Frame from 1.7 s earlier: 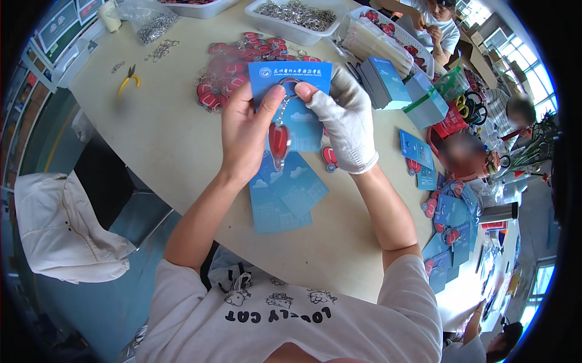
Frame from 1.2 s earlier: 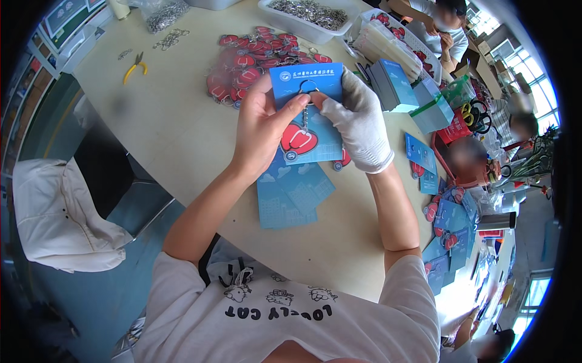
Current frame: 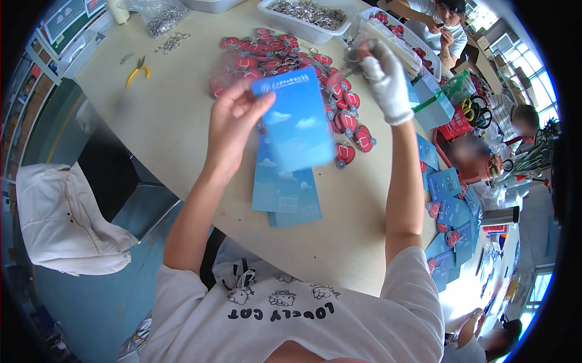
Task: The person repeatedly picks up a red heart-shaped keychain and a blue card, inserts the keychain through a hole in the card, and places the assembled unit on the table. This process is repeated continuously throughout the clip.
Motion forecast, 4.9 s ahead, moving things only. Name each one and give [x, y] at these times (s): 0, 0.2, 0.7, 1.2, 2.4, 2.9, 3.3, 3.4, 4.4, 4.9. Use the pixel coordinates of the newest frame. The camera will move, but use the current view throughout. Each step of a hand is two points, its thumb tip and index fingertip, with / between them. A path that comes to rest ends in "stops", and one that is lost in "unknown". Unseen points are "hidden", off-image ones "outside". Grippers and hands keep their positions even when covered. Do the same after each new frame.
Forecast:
blue card: [296, 120] [297, 87] [312, 90] [309, 95] [420, 182] stops
red heart keychain: [336, 80] [354, 120] [312, 110] [301, 121] hidden hidden hidden hidden hidden hidden
blue card: [276, 177] [276, 177] [276, 177] [276, 177] [280, 176] [274, 152] [242, 91] [265, 80] [328, 87] [319, 103]
red heart keychain: hidden hidden hidden hidden hidden hidden [342, 115] [340, 115] [315, 111] [304, 127]
left hand: [271, 94]/[267, 90] [276, 60]/[275, 59] [306, 78]/[304, 64] [300, 75]/[287, 48] [272, 148]/[261, 132] [247, 126]/[245, 122] [219, 60]/[221, 56] [246, 50]/[245, 44] [307, 85]/[306, 73] [311, 92]/[307, 65]
right hand: [360, 58]/[355, 55] [355, 75]/[348, 66] [333, 68]/[347, 56] [317, 86]/[335, 51] [303, 105]/[303, 90] [332, 110]/[325, 101] [353, 119]/[349, 108] [333, 119]/[328, 107] [330, 85]/[335, 73] [322, 90]/[330, 68]

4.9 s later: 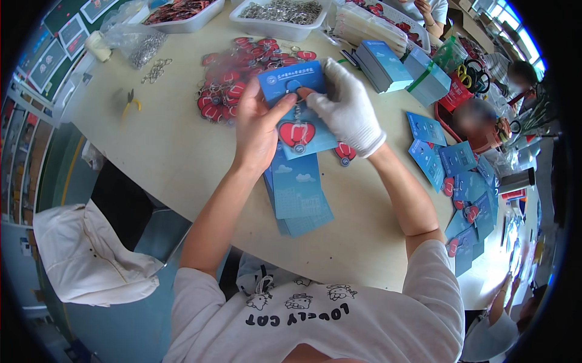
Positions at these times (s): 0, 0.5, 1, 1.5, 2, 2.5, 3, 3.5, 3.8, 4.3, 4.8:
blue card: [300, 109] [375, 131] [424, 152] [424, 152] [424, 152] [424, 152] [424, 152] [424, 152] hidden hidden hidden
blue card: [296, 180] [296, 178] [284, 161] [270, 78] [279, 89] [275, 92] [304, 100] [311, 114] [401, 108] [415, 128] [415, 128]
red heart keychain: hidden hidden hidden hidden hidden [343, 121] [313, 109] [318, 130] [356, 106] hidden hidden
blue card: hidden hidden [292, 180] [266, 152] [265, 154] [265, 154] [265, 154] [265, 154] [265, 154] [254, 135] [252, 75]
left hand: [296, 96]/[287, 69] [286, 160]/[271, 146] [266, 142]/[264, 133] [244, 62]/[247, 53] [258, 74]/[260, 68] [261, 74]/[263, 69] [303, 90]/[302, 80] [308, 98]/[292, 72] [273, 113]/[257, 97] [253, 117]/[248, 111] [245, 62]/[241, 55]
right hand: [307, 91]/[312, 66] [375, 100]/[372, 84] [328, 90]/[328, 82] [340, 101]/[334, 98] [324, 104]/[325, 99] [336, 96]/[322, 84] [324, 86]/[323, 71] [312, 96]/[318, 76] [395, 93]/[388, 76] [320, 106]/[315, 99] [321, 107]/[317, 101]

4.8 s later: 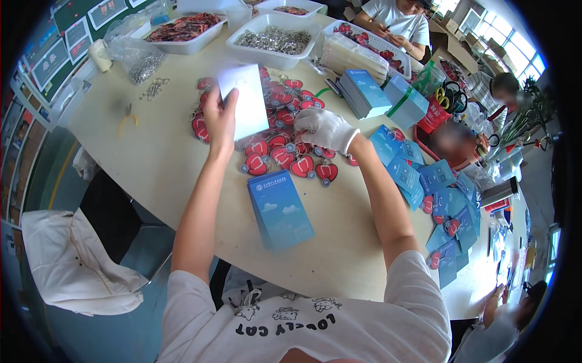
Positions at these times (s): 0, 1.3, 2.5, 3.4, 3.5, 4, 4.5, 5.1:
blue card: [244, 102] [275, 123] hidden hidden hidden hidden hidden hidden
blue card: [282, 210] [282, 210] [263, 200] [270, 125] [288, 130] [308, 130] [302, 137] hidden
red heart keychain: hidden hidden hidden [297, 140] [305, 151] [304, 145] [297, 156] hidden
left hand: [237, 89]/[234, 82] [274, 112]/[271, 101] [253, 181]/[245, 165] [265, 99]/[263, 100] [284, 104]/[284, 108] [299, 120]/[302, 109] [298, 122]/[292, 101] [252, 172]/[242, 162]
right hand: [304, 133]/[300, 127] [287, 113]/[288, 99] [333, 129]/[330, 119] [315, 120]/[315, 112] [311, 119]/[310, 112] [317, 117]/[322, 105] [311, 122]/[322, 95] [335, 129]/[331, 122]

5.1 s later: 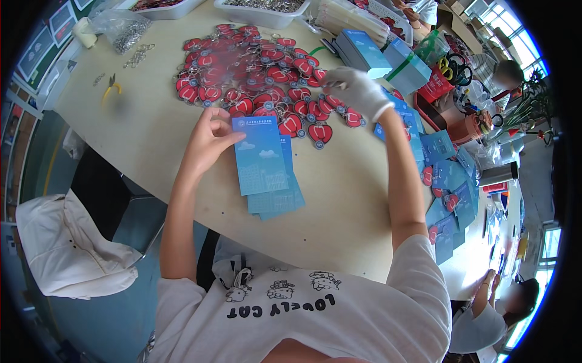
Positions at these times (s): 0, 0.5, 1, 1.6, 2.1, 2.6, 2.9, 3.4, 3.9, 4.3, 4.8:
blue card: [260, 155] [233, 110] [266, 75] [303, 84] [304, 95] [341, 84] [417, 124] [419, 130] stops
red heart keychain: hidden [325, 114] [308, 101] [303, 101] [299, 116] [314, 93] [394, 117] [401, 119] stops
blue card: hidden [282, 172] [282, 172] [282, 172] [282, 172] [282, 172] [282, 168] [258, 127] [255, 137] [254, 67] [291, 81]
left hand: [241, 132]/[231, 121] [208, 93]/[204, 83] [252, 54]/[250, 51] [300, 75]/[301, 65] [300, 80]/[299, 64] [290, 87]/[283, 71] [271, 150]/[255, 129] [232, 111]/[235, 103] [233, 115]/[237, 111] [226, 50]/[234, 42] [279, 62]/[283, 63]
right hand: [334, 88]/[329, 81] [320, 102]/[317, 94] [332, 91]/[326, 81] [319, 72]/[322, 59] [312, 80]/[320, 50] [349, 77]/[346, 64] [401, 91]/[403, 78] [317, 125]/[313, 116] [325, 108]/[320, 87] [320, 122]/[325, 110] [330, 88]/[323, 82]

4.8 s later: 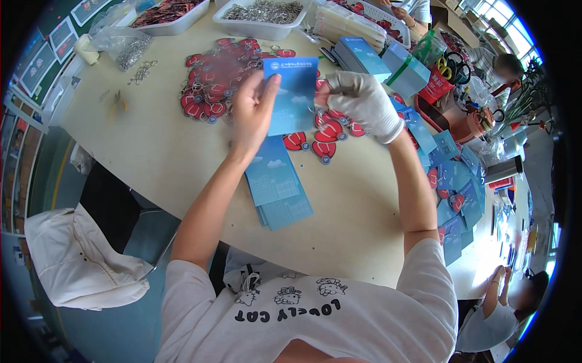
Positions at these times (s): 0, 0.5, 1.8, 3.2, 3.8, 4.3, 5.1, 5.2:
blue card: [290, 96] [296, 95] [408, 119] [413, 160] stops
red heart keychain: [328, 128] [305, 115] [379, 117] hidden hidden hidden hidden hidden
blue card: [271, 168] [271, 168] [270, 164] [312, 125] [307, 117] [311, 116] [392, 121] [425, 129]
red heart keychain: hidden hidden hidden [317, 138] [308, 134] [313, 138] [352, 119] [395, 130]
blue card: hidden hidden hidden hidden [274, 157] [274, 157] [274, 157] [274, 143]
left hand: [278, 76]/[282, 77] [294, 88]/[296, 77] [255, 138]/[237, 121] [308, 105]/[307, 89] [304, 99]/[307, 91] [305, 103]/[288, 79] [272, 115]/[253, 100] [265, 130]/[238, 115]
right hand: [329, 98]/[323, 93] [322, 81]/[322, 72] [401, 105]/[394, 87] [328, 104]/[336, 90] [325, 100]/[319, 84] [328, 96]/[321, 81] [396, 107]/[388, 84] [422, 113]/[417, 95]

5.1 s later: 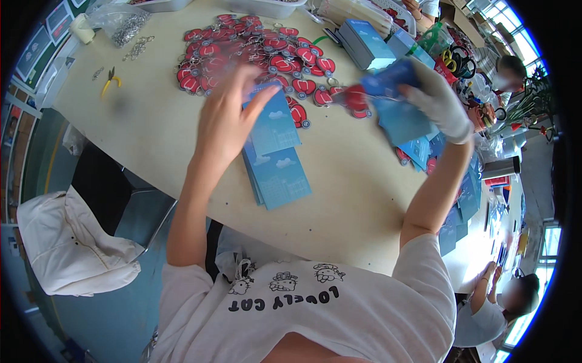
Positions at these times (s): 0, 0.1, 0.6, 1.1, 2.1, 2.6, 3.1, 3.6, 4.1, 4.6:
blue card: [398, 102] [430, 114] [430, 124] [430, 124] [430, 124] hidden hidden hidden hidden hidden
red heart keychain: [355, 98] [398, 114] hidden hidden hidden hidden hidden hidden hidden hidden
blue card: [272, 119] [274, 118] [268, 118] [288, 64] [316, 75] [411, 95] [430, 116] stops
red heart keychain: hidden hidden [337, 93] [289, 91] [308, 97] [384, 96] hidden hidden hidden hidden
blue card: [281, 172] [281, 172] [281, 172] [281, 172] [281, 172] [281, 172] [273, 158] [264, 152] [269, 114] [326, 75]
red heart keychain: hidden hidden hidden hidden hidden hidden hidden [345, 99] [326, 101] [318, 97]
left hand: [272, 89]/[253, 73] [264, 105]/[236, 89] [257, 100]/[236, 84] [274, 43]/[273, 49] [305, 60]/[308, 48] [271, 97]/[250, 89] [257, 134]/[237, 121] [245, 137]/[229, 126] [236, 93]/[231, 94] [309, 77]/[305, 65]
right hand: [402, 89]/[393, 66] [426, 99]/[421, 81] [336, 84]/[342, 82] [334, 70]/[328, 66] [327, 68]/[324, 51] [415, 91]/[408, 72] [338, 93]/[341, 87] [357, 82]/[359, 80] [345, 91]/[344, 84] [321, 74]/[322, 70]

